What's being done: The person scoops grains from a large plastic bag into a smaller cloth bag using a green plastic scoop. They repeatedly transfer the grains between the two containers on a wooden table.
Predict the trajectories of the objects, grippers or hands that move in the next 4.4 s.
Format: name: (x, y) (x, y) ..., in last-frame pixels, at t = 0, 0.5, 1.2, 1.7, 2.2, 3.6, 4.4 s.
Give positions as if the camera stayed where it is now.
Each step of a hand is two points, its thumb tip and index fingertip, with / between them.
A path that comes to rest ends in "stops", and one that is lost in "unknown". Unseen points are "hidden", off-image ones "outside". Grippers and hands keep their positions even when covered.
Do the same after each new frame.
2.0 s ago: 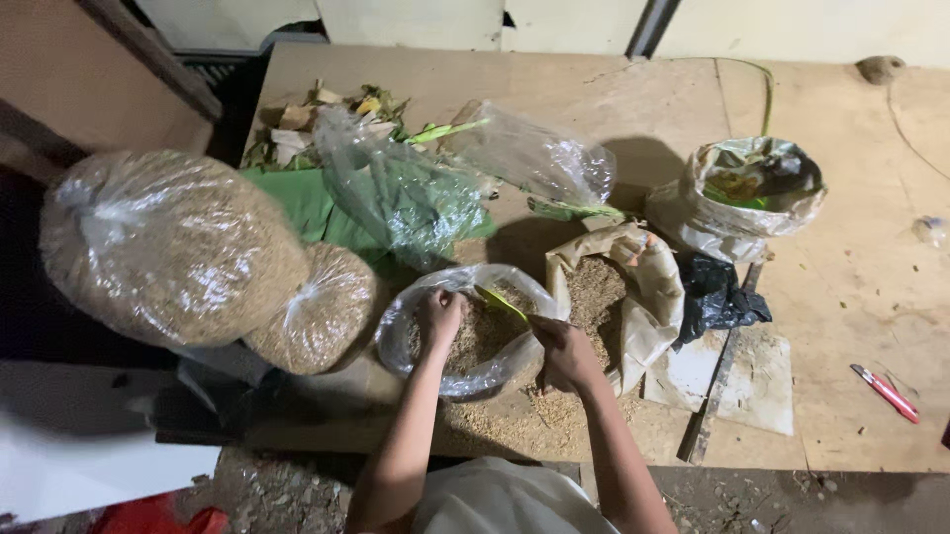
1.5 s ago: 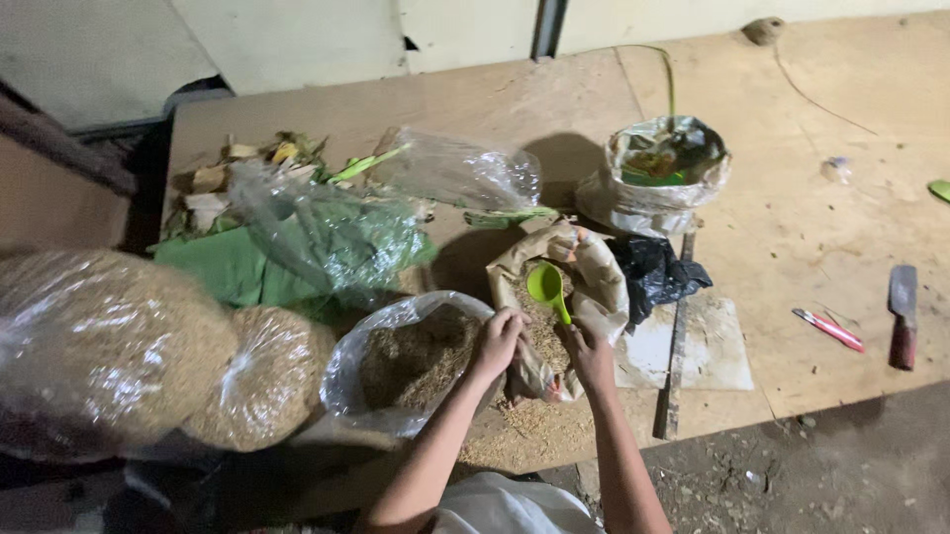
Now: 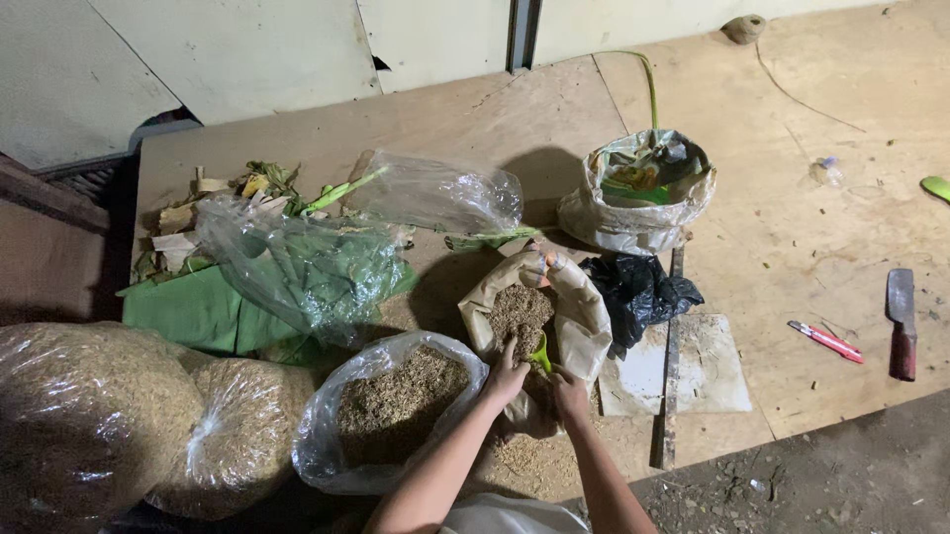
green plastic scoop: (540, 356) (553, 327) (432, 363) (394, 380) (439, 341) (575, 312) (544, 328)
left hand: (528, 363)/(515, 335) (518, 334)/(526, 320) (361, 392)/(361, 375) (315, 404)/(296, 381) (359, 393)/(349, 370) (537, 321)/(520, 297) (536, 320)/(518, 300)
right hand: (553, 371)/(553, 362) (568, 357)/(561, 346) (464, 390)/(456, 373) (433, 409)/(423, 391) (473, 390)/(467, 364) (585, 351)/(584, 339) (553, 352)/(547, 333)

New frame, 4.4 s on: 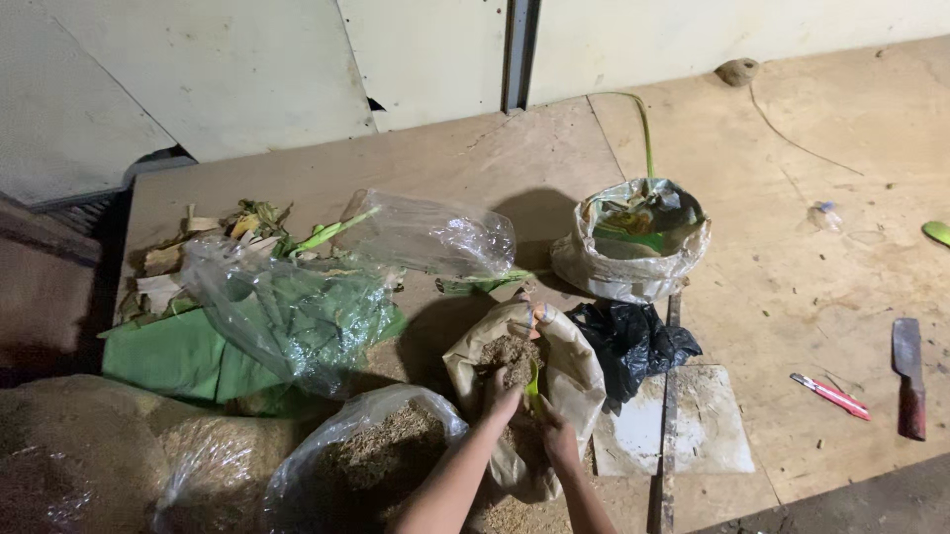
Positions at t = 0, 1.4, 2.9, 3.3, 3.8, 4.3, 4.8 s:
green plastic scoop: (533, 386) (442, 417) (469, 410) (547, 406) (587, 387) (561, 361) (589, 360)
beige sack of grain: (525, 389) (525, 389) (525, 389) (523, 400) (530, 396) (518, 382) (530, 353)
left hand: (524, 377)/(507, 355) (383, 428)/(382, 402) (413, 442)/(422, 446) (509, 417)/(498, 391) (489, 384)/(442, 362) (485, 357)/(460, 355) (483, 358)/(452, 354)
right hand: (543, 412)/(536, 391) (468, 460)/(460, 432) (486, 474)/(488, 457) (554, 461)/(557, 443) (585, 425)/(587, 412) (563, 401)/(557, 390) (574, 402)/(569, 384)

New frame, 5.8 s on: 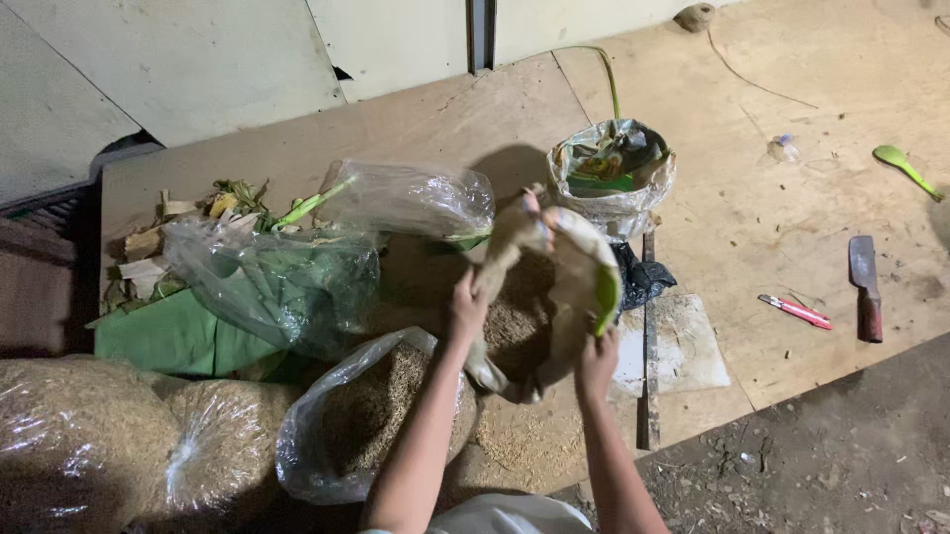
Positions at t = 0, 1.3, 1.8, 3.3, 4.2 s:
green plastic scoop: (606, 297) (605, 308) (581, 318) (528, 359) (466, 336)
beige sack of grain: (540, 300) (530, 322) (522, 329) (527, 323) (527, 323)
left hand: (485, 280)/(470, 271) (460, 311)/(433, 295) (522, 384)/(528, 352) (528, 383)/(518, 352) (383, 361)/(393, 353)
right hand: (589, 338)/(583, 326) (596, 346)/(596, 330) (579, 358)/(582, 346) (534, 375)/(532, 372) (487, 365)/(481, 375)

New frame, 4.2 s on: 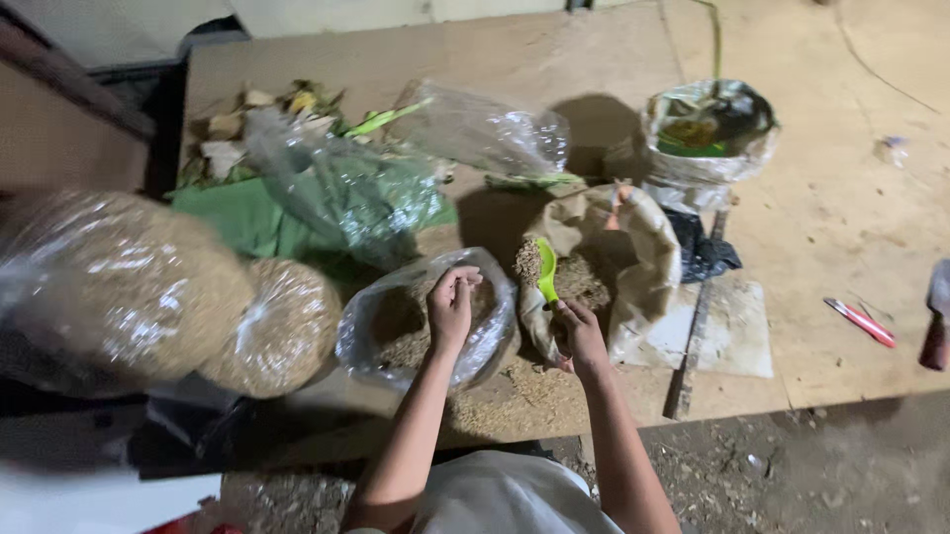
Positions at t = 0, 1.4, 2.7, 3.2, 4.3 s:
green plastic scoop: (545, 271) (616, 312) (612, 281) (493, 275) (580, 286)
left hand: (465, 276)/(476, 271) (571, 333)/(565, 303) (565, 298)/(570, 277) (414, 287)/(424, 278) (518, 278)/(530, 288)
right hand: (560, 304)/(551, 312) (613, 350)/(611, 349) (616, 319)/(606, 316) (520, 309)/(512, 316) (595, 327)/(590, 329)

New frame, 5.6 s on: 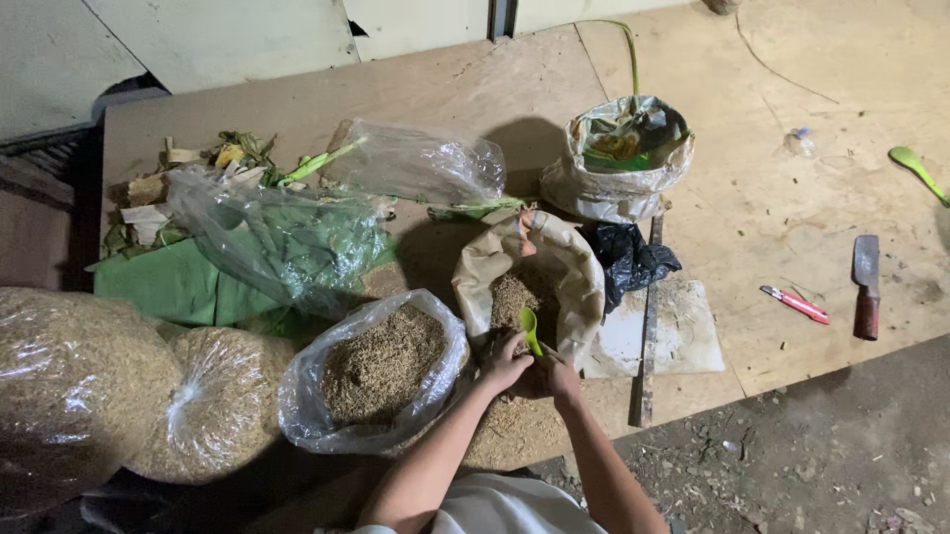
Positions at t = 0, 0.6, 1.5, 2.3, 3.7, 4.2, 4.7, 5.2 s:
green plastic scoop: (530, 328) (542, 320) (458, 310) (424, 340) (537, 333) (541, 314) (524, 285) (407, 314)
left hand: (530, 359)/(523, 331) (512, 350)/(511, 326) (402, 373)/(413, 360) (363, 399)/(378, 392) (524, 363)/(517, 331) (523, 339)/(519, 305) (482, 308)/(476, 281) (337, 346)/(339, 333)
right hand: (543, 352)/(536, 336) (550, 355)/(547, 334) (491, 358)/(476, 332) (457, 392)/(453, 368) (547, 346)/(540, 337) (556, 343)/(549, 329) (549, 323)/(538, 309) (443, 346)/(432, 333)

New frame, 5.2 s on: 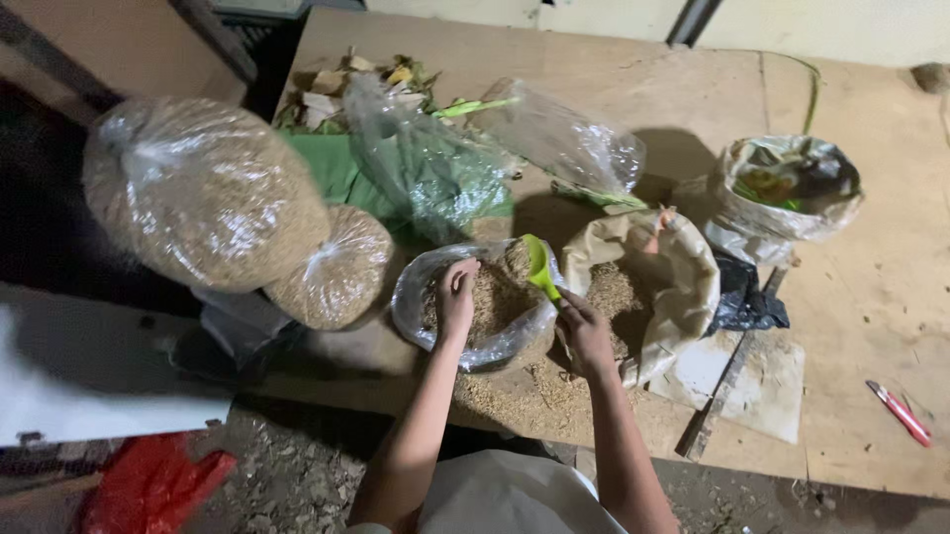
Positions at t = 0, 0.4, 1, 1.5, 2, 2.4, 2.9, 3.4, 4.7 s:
green plastic scoop: (539, 267) (512, 255) (517, 279) (628, 279) (630, 329) (626, 330) (646, 320) (666, 298) (571, 270)
left hand: (470, 271)/(475, 261) (446, 270)/(447, 253) (448, 257)/(448, 250) (522, 265)/(533, 261) (612, 327)/(597, 302) (619, 340)/(606, 307) (635, 333)/(639, 305) (618, 293)/(621, 293) (490, 279)/(493, 285)
right hand: (562, 307)/(554, 293) (540, 298)/(539, 277) (549, 309)/(545, 295) (647, 318)/(639, 312) (629, 358)/(633, 347) (638, 356)/(628, 352) (657, 357)/(655, 368) (677, 343)/(669, 338) (596, 314)/(588, 307)

